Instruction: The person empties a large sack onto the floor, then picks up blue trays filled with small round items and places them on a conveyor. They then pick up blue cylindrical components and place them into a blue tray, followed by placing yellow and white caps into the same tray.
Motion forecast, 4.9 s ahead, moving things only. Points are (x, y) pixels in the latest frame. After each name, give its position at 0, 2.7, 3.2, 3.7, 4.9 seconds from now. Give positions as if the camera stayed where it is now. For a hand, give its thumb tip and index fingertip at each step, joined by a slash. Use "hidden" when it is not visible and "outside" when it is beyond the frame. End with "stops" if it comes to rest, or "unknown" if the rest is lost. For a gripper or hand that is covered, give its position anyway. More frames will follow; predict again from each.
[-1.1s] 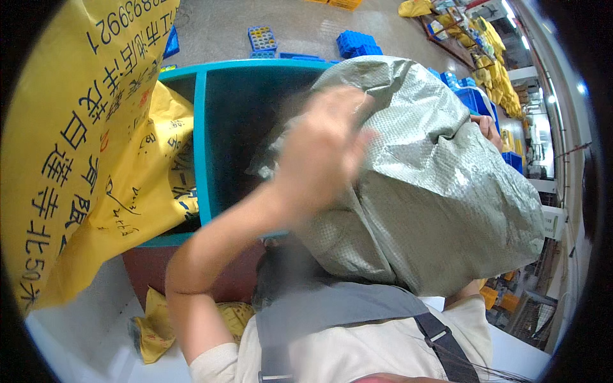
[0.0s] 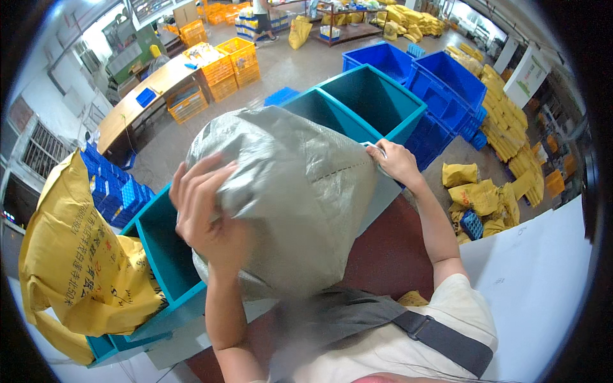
gray-green woven sack: (283, 196) (108, 284) (149, 214) (313, 238) (426, 234)

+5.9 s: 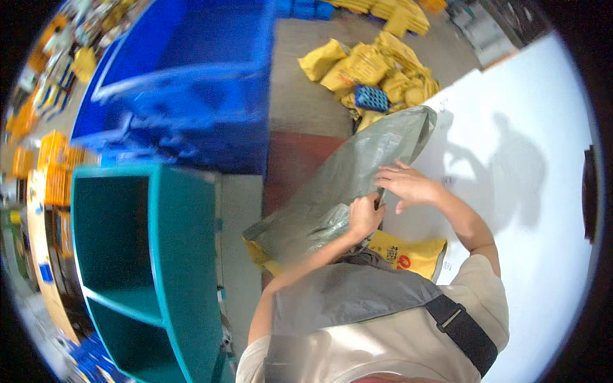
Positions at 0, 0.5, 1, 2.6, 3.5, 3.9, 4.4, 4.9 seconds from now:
gray-green woven sack: (340, 187) (395, 147) (355, 105) outside (366, 20) (377, 27) (403, 37) (397, 50)
left hand: (386, 205)/(378, 204) (313, 116)/(306, 121) (295, 87)/(289, 92) outside (342, 4)/(339, 5) (363, 10)/(360, 12) (386, 24)/(384, 26) (382, 36)/(379, 36)
right hand: (390, 198)/(373, 184) (423, 145)/(422, 142) (364, 114)/(363, 110) outside (379, 22)/(381, 26) (390, 28)/(391, 32) (406, 29)/(411, 31) (382, 42)/(383, 47)

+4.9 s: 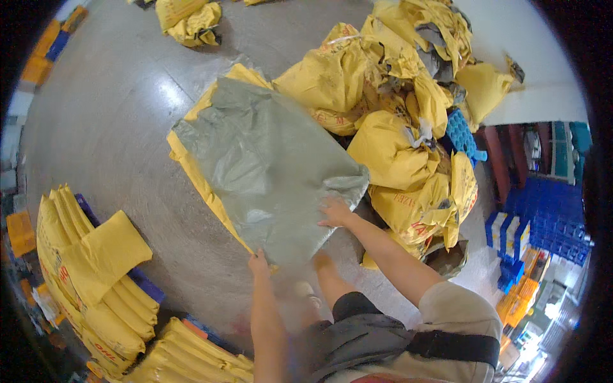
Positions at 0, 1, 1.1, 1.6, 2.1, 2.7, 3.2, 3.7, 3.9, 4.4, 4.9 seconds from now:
gray-green woven sack: (268, 168) (318, 186) (318, 186) hidden hidden hidden hidden hidden hidden hidden hidden
left hand: (260, 247)/(260, 252) (370, 246)/(365, 245) (391, 263)/(388, 266) (421, 294)/(418, 290) (496, 304)/(496, 301) (488, 278)/(486, 276) (516, 292)/(516, 290) (510, 288)/(510, 289) (512, 292)/(511, 290) (529, 292)/(528, 290) (522, 286)/(520, 286)
right hand: (321, 226)/(320, 208) (330, 345)/(327, 345) (320, 343)/(316, 342) (383, 358)/(378, 359) (421, 349)/(417, 350) (508, 363)/(507, 364) (508, 330)/(506, 330) (523, 332)/(524, 333) (526, 331)/(525, 331) (527, 306)/(527, 305) (550, 288)/(551, 287)

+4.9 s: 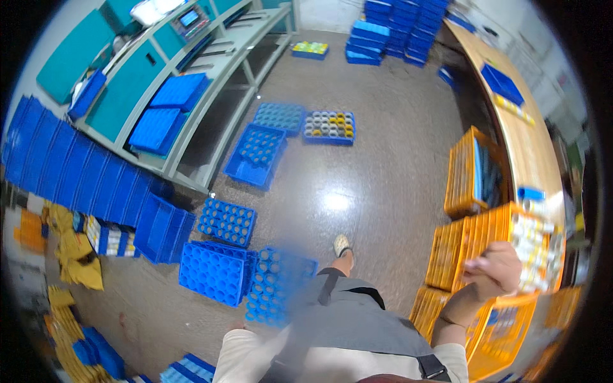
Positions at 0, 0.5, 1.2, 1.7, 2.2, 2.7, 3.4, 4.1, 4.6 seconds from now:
bunch of filled blue cups: hidden hidden (159, 113) (156, 113) (222, 90) (253, 153) (262, 172) hidden hidden
bunch of filled blue cups: hidden hidden (145, 112) (147, 110) (148, 90) (226, 137) (246, 161) hidden hidden
left hand: (244, 313)/(243, 315) (274, 177)/(272, 177) (166, 171)/(167, 174) (153, 123)/(157, 120) (142, 113)/(145, 108) (224, 152)/(227, 149) (247, 172)/(251, 168) (224, 169)/(225, 173) (219, 200)/(220, 202)
right hand: (466, 270)/(480, 258) (294, 34)/(290, 45) (166, 116)/(162, 114) (162, 117)/(160, 117) (228, 94)/(225, 94) (254, 158)/(255, 160) (263, 177)/(263, 179) (166, 98)/(164, 96) (151, 123)/(148, 122)

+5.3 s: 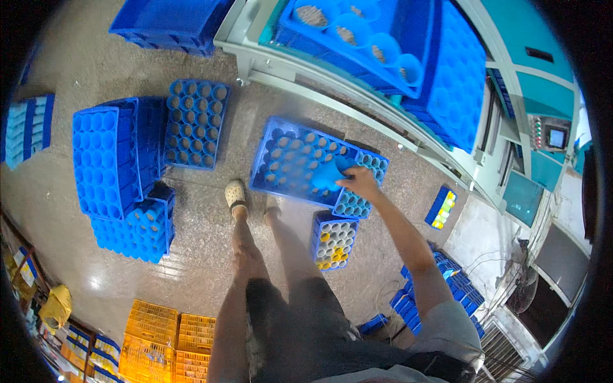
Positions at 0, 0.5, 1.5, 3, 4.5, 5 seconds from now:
bunch of filled blue cups: (331, 174) (294, 136) hidden hidden hidden hidden
bunch of filled blue cups: hidden hidden outside (248, 220) (268, 179) hidden
bunch of filled blue cups: outside outside outside (287, 177) hidden hidden
left hand: (259, 252)/(238, 244) (251, 263)/(229, 250) outside (248, 228)/(249, 220) (270, 192)/(269, 190) (368, 31)/(382, 17)
right hand: (337, 183)/(344, 174) (288, 140)/(295, 136) (360, 187)/(358, 180) (292, 185)/(290, 178) (294, 205)/(293, 195) (354, 197)/(354, 184)

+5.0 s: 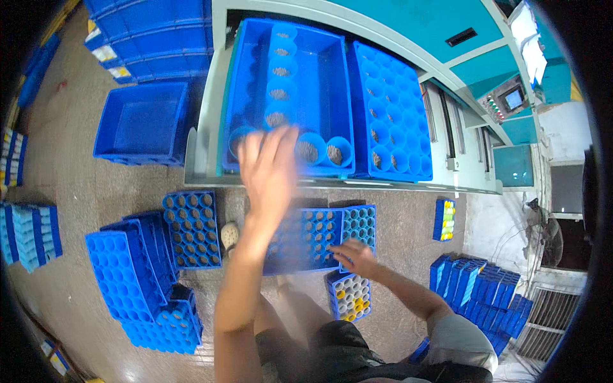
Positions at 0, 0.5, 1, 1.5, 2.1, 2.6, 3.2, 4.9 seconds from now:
bunch of filled blue cups: (278, 117) (330, 133) (277, 287) (273, 273) (270, 257) hidden hidden hidden
bunch of filled blue cups: (282, 55) (283, 52) (310, 92) (292, 244) (276, 234) hidden hidden hidden
bunch of filled blue cups: hidden hidden hidden hidden hidden (377, 135) (374, 120) (280, 252)
bunch of filled blue cups: hidden hidden hidden hidden hidden (412, 136) (404, 122) (304, 252)
left hand: (288, 147)/(294, 131) (316, 151)/(310, 148) (270, 305)/(269, 298) (272, 277)/(271, 275) (272, 267)/(269, 260) (356, 232)/(347, 215) (387, 131)/(387, 106) (288, 263)/(286, 246)
right hand: (338, 264)/(334, 254) (291, 64)/(287, 49) (356, 114)/(351, 91) (298, 250)/(294, 246) (270, 240)/(270, 233) (348, 268)/(341, 265) (400, 143)/(399, 115) (304, 260)/(301, 246)

